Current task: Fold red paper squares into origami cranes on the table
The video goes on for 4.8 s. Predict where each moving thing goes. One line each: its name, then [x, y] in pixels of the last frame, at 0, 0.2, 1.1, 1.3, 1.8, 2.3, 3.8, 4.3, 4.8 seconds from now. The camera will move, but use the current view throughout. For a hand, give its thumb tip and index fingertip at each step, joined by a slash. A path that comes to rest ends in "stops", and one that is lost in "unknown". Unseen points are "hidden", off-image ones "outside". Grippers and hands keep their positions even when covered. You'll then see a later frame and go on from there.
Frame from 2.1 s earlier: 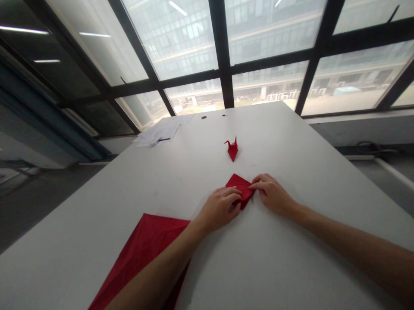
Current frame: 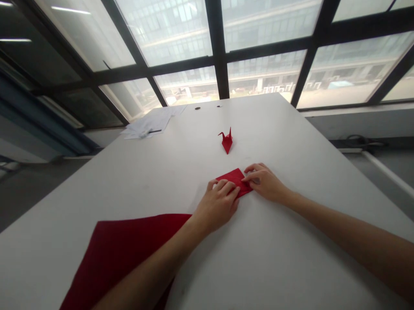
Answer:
left hand: [238, 200]/[243, 191] [240, 200]/[241, 188] [233, 194]/[241, 187] [233, 194]/[242, 187] [233, 194]/[241, 188] [230, 192]/[238, 188] [227, 185]/[226, 183] [226, 184]/[226, 185] [227, 188]/[229, 189]
right hand: [250, 181]/[242, 183] [251, 180]/[242, 184] [251, 196]/[239, 203] [254, 196]/[238, 201] [257, 194]/[238, 201] [257, 194]/[239, 200] [259, 199]/[242, 210] stops

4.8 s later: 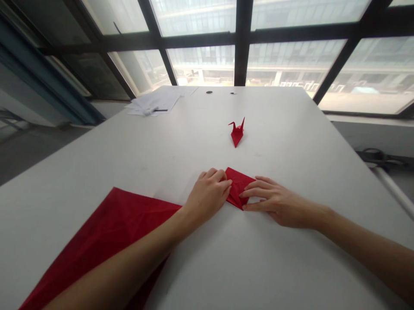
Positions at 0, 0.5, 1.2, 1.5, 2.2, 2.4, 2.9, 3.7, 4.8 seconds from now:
left hand: [230, 186]/[232, 187] [235, 191]/[234, 187] [238, 199]/[234, 185] [239, 198]/[234, 185] [239, 199]/[234, 185] [239, 199]/[234, 185] [238, 199]/[235, 186] [238, 198]/[235, 186] [226, 186]/[234, 185]

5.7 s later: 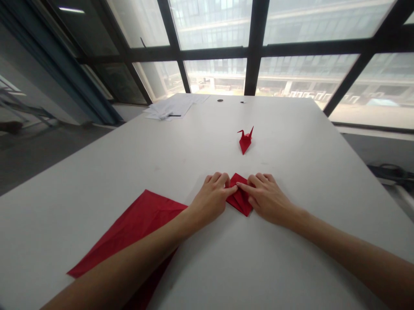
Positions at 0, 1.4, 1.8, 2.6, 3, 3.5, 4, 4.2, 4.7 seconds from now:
left hand: [225, 193]/[238, 190] [240, 254]/[257, 235] [238, 225]/[245, 211] [236, 217]/[243, 205] [232, 212]/[240, 205] [230, 209]/[238, 205] [231, 215]/[239, 213] [232, 215]/[241, 208] [233, 218]/[244, 210]
right hand: [248, 193]/[237, 186] [248, 198]/[237, 186] [248, 197]/[237, 186] [255, 186]/[240, 181] [257, 187]/[249, 180] [259, 192]/[246, 190] [247, 193]/[245, 194] [245, 192]/[241, 182] [247, 191]/[247, 189]

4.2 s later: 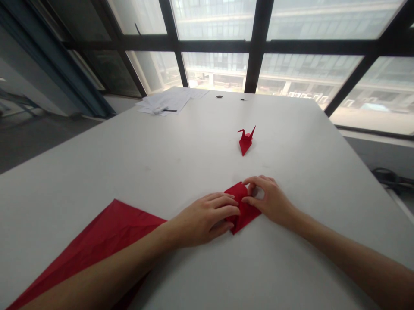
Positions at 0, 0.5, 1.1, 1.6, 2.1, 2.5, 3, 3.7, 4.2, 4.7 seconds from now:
left hand: [232, 226]/[242, 217] [233, 229]/[245, 220] [235, 234]/[245, 216] [233, 230]/[245, 215] [233, 229]/[245, 216] [233, 229]/[248, 217] [234, 228]/[248, 216] [233, 227]/[247, 216] [234, 225]/[246, 217] [236, 228]/[245, 215]
right hand: [246, 198]/[242, 187] [248, 196]/[248, 194] [253, 213]/[242, 205] [247, 212]/[241, 202] [245, 219]/[239, 199] [245, 213]/[241, 197] [244, 220]/[238, 193] [249, 201]/[242, 199] [245, 208]/[237, 199] [243, 218]/[236, 190]

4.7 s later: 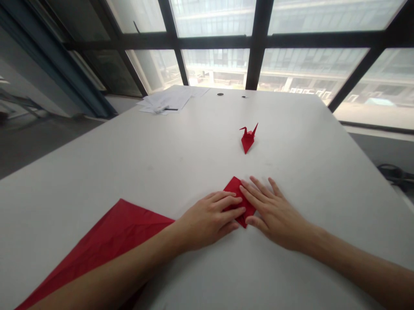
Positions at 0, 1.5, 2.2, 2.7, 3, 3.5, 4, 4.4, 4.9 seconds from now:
left hand: [240, 227]/[248, 214] [231, 206]/[237, 181] [233, 212]/[233, 206] [235, 210]/[233, 205] [232, 207]/[235, 204] [228, 206]/[232, 206] [227, 202]/[232, 202] [228, 204]/[230, 203] [226, 196]/[233, 195]
right hand: [247, 217]/[239, 189] [259, 203]/[246, 187] [258, 202]/[247, 195] [257, 200]/[249, 190] [258, 201]/[250, 193] [261, 199]/[250, 191] [262, 198]/[253, 195] [264, 196]/[259, 198] [263, 195]/[257, 194]

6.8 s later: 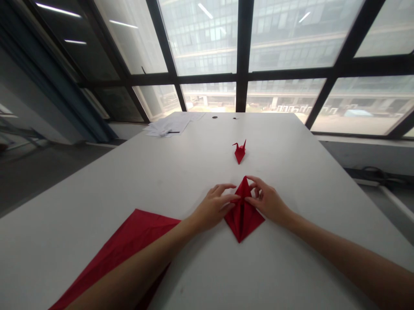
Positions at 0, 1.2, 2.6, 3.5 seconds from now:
small folded red paper: [243, 212] [248, 219] [244, 202] [241, 204]
left hand: [233, 204]/[241, 199] [239, 221]/[247, 208] [239, 229]/[245, 200] [232, 213]/[239, 212]
right hand: [248, 198]/[246, 177] [250, 206]/[241, 196] [241, 231]/[239, 198] [246, 215]/[233, 199]

